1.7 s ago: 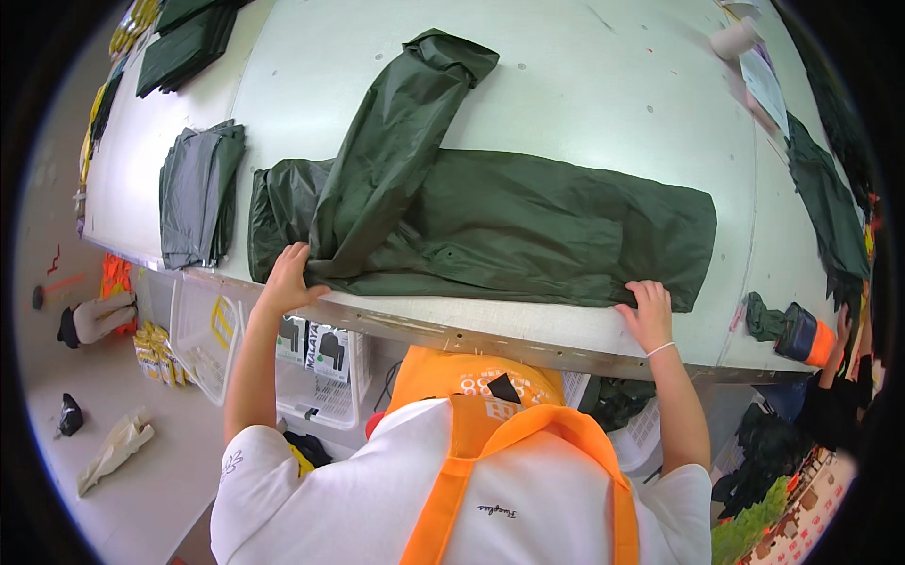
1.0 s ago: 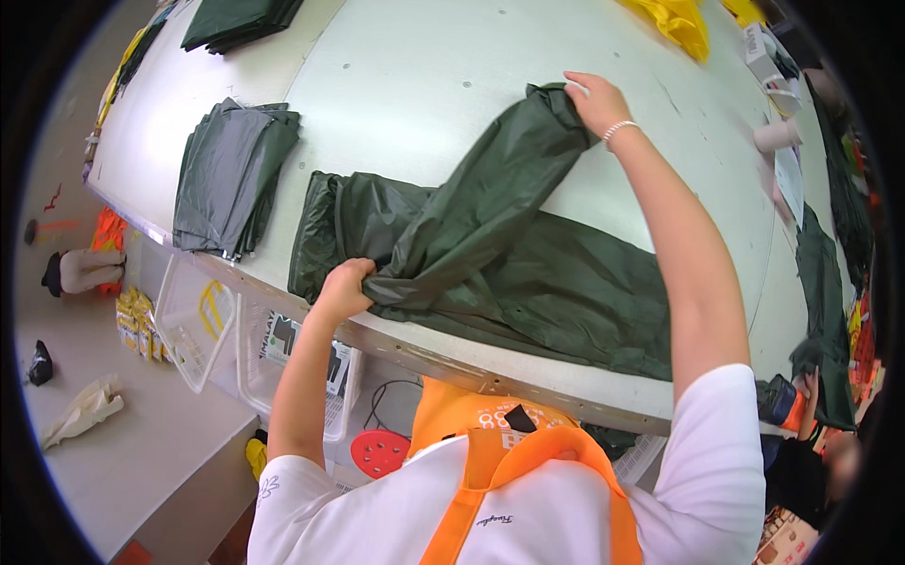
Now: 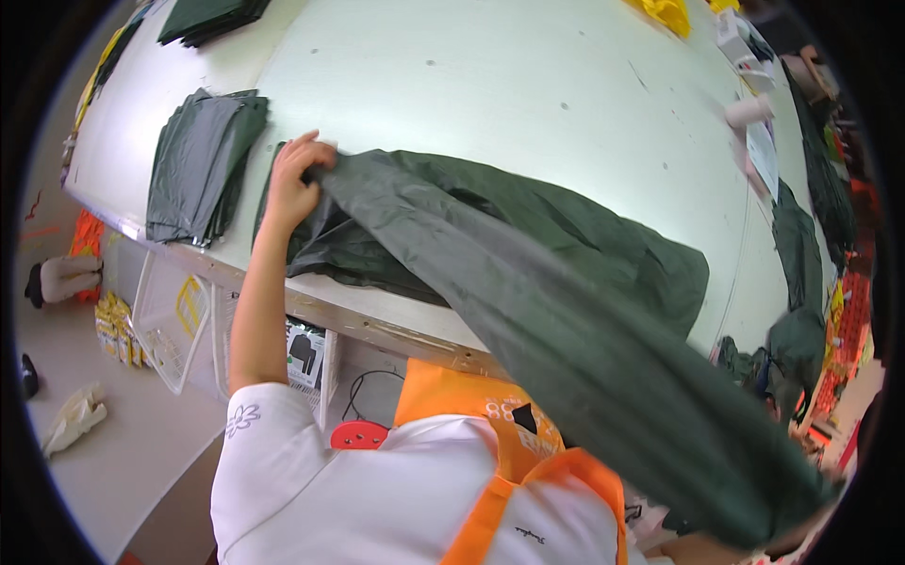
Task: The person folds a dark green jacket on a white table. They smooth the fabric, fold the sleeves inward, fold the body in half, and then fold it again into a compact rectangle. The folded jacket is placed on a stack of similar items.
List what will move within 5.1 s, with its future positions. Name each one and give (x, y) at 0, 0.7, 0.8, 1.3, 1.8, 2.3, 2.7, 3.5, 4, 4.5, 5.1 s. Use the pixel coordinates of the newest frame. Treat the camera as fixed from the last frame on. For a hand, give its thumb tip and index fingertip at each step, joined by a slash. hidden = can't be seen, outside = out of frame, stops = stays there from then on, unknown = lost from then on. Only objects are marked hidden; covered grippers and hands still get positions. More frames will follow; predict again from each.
dark green jacket: (488, 240) (519, 253) (515, 258) (518, 255) (503, 240) (519, 243) (475, 228) (464, 223) (444, 229) stops
folded dark green pants: hidden hidden hidden hidden hidden hidden hidden hidden outside outside (212, 16)
stack of folded green garments: (212, 17) (212, 17) (212, 17) (212, 17) (212, 17) (212, 17) (212, 17) (212, 17) (212, 17) (212, 17) (235, 20)
left hand: (307, 171)/(317, 156) (418, 241)/(413, 184) (423, 244)/(418, 184) (486, 272)/(502, 213) (586, 304)/(610, 256) (608, 284)/(614, 260) (544, 216)/(538, 230) (534, 212)/(538, 230) (284, 78)/(288, 78) (222, 19)/(235, 38) (231, 40)/(230, 44)
right hand: (799, 444)/(805, 427) (696, 275)/(698, 275) (720, 282)/(719, 278) (645, 279)/(653, 255) (666, 302)/(695, 307) (648, 297)/(675, 266) (582, 254)/(607, 219) (556, 267)/(576, 228) (553, 279)/(562, 242) (571, 272)/(583, 260) (579, 280)/(587, 271)

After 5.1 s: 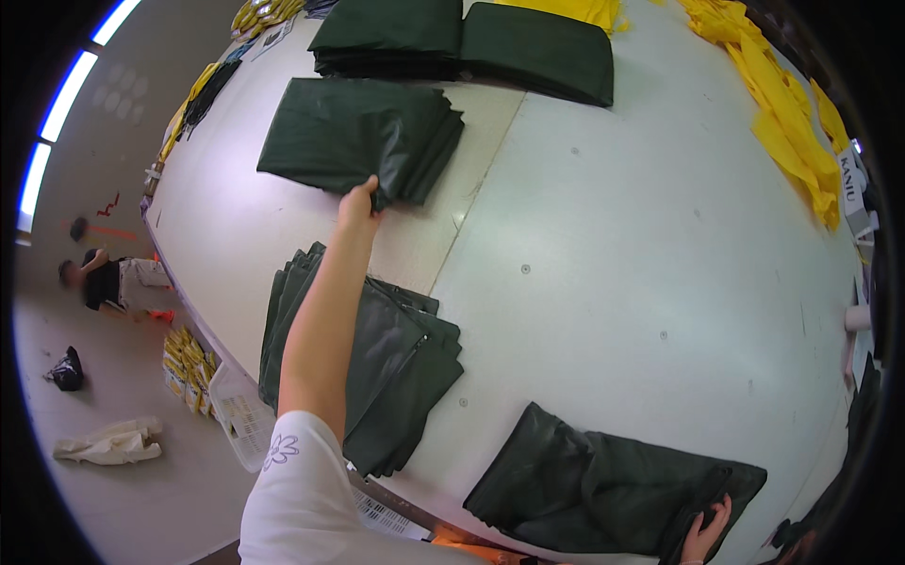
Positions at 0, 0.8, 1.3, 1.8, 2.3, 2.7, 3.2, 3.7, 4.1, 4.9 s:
dark green jacket: (615, 492) (615, 492) (615, 492) (615, 492) (613, 493) (607, 474) (698, 491) (710, 490) (697, 519) (673, 506)
folded dark green pants: (346, 134) (664, 563) (700, 513) (698, 493) (707, 511) (707, 511) hidden hidden hidden hidden
stack of folded green garments: (382, 148) (385, 180) (388, 200) stops
left hand: (373, 172)/(372, 178) (596, 541)/(585, 541) (697, 548)/(688, 547) (592, 497)/(590, 477) (553, 456)/(526, 444) (501, 486)/(504, 469) (683, 559)/(690, 558) (660, 551)/(674, 545) (664, 548)/(648, 516) (629, 539)/(605, 515)
right hand: (704, 517)/(712, 509) (701, 499)/(711, 486) (747, 497)/(741, 484) (746, 490)/(771, 472) (693, 531)/(722, 505) (671, 524)/(696, 497) (761, 484)/(745, 467) (732, 520)/(745, 499) (731, 544)/(754, 521) (678, 551)/(709, 533)

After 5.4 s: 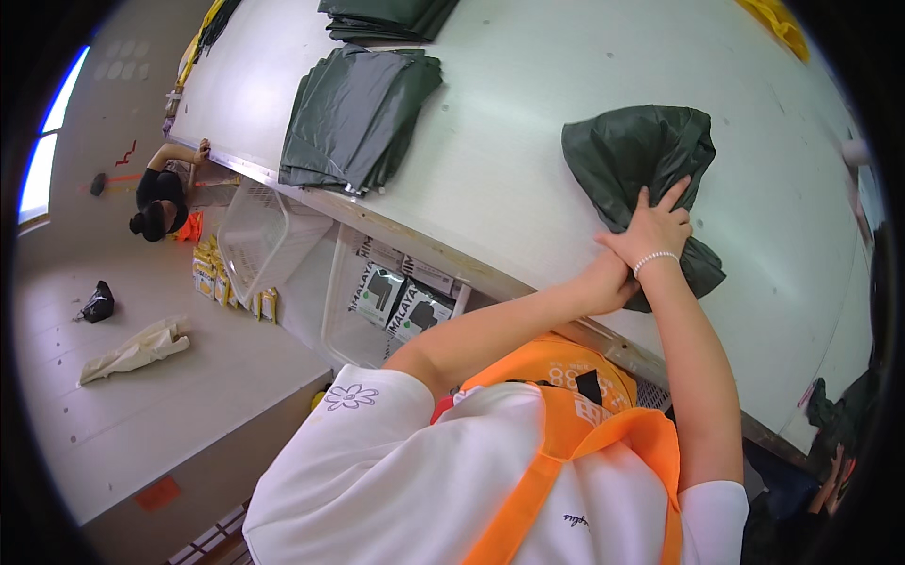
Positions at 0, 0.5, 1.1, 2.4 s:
dark green jacket: (643, 177) (636, 178) (741, 372) (633, 339)
flat dark green pouch: (353, 120) (346, 113) (642, 223) (624, 220)
left hand: (640, 289)/(646, 258) (414, 131)/(404, 104) (638, 289)/(653, 264) (643, 285)/(644, 276)
right hand: (612, 239)/(652, 190) (618, 236)/(643, 187) (729, 391)/(735, 380) (633, 373)/(637, 327)

